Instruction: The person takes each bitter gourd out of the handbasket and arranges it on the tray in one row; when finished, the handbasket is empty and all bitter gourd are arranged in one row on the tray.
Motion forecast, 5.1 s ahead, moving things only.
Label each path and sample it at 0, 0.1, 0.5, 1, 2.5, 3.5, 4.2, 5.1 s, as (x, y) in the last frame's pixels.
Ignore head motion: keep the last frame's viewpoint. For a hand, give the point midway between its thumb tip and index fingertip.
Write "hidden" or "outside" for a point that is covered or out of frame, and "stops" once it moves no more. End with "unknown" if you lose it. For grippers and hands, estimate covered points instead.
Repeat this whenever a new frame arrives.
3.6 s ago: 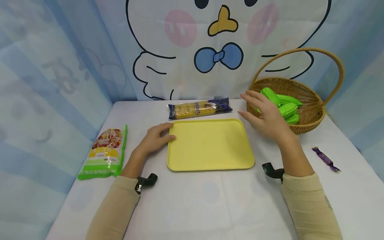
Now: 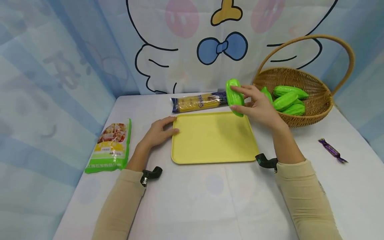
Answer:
green bitter gourd: (235, 97) (229, 101) (213, 113) (200, 125) (182, 136) stops
right hand: (233, 98) (227, 101) (212, 113) (197, 123) (181, 132) (193, 119) (224, 101) (257, 84)

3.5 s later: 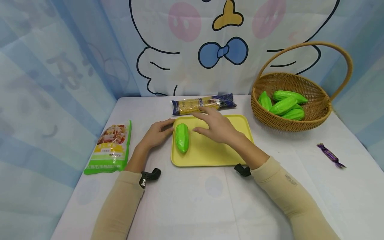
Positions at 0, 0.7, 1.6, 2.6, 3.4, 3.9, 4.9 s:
green bitter gourd: (284, 106) (284, 106) (284, 106) (284, 106) (282, 106) (283, 103) (282, 86)
right hand: (193, 121) (224, 104) (258, 88) (281, 87) (278, 100) (279, 96) (277, 81)

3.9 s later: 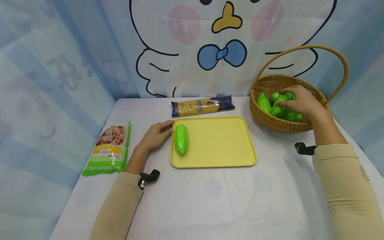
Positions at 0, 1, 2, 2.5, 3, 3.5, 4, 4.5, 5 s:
green bitter gourd: (281, 105) (280, 88) (236, 106) (221, 116) (210, 127) (201, 133) (196, 136) (194, 136) (193, 137)
right hand: (277, 98) (275, 83) (233, 103) (218, 113) (208, 123) (199, 128) (195, 130) stops

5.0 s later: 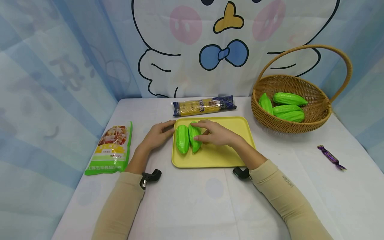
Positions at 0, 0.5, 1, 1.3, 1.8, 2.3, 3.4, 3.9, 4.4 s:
right hand: (194, 131) (197, 124) (213, 111) (222, 104) (243, 96) (266, 88) (282, 88) (280, 94) (281, 98)

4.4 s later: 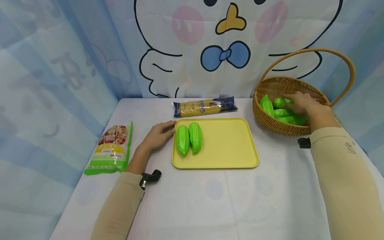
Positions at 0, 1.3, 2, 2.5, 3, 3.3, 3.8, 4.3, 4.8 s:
green bitter gourd: (287, 103) (288, 107) (289, 105) (282, 98) (277, 92) (269, 98) (259, 103) (243, 113) (225, 127)
right hand: (282, 100) (283, 104) (282, 100) (277, 91) (275, 85) (269, 90) (259, 95) (241, 105) (221, 120)

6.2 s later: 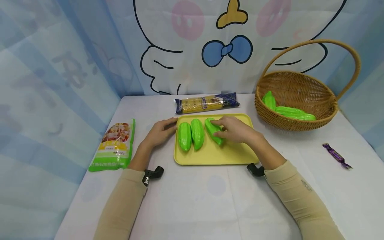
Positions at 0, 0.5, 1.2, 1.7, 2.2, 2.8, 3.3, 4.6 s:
right hand: (213, 128) (210, 128) (210, 129) (220, 121) (257, 94) (279, 86) (288, 84) (284, 104)

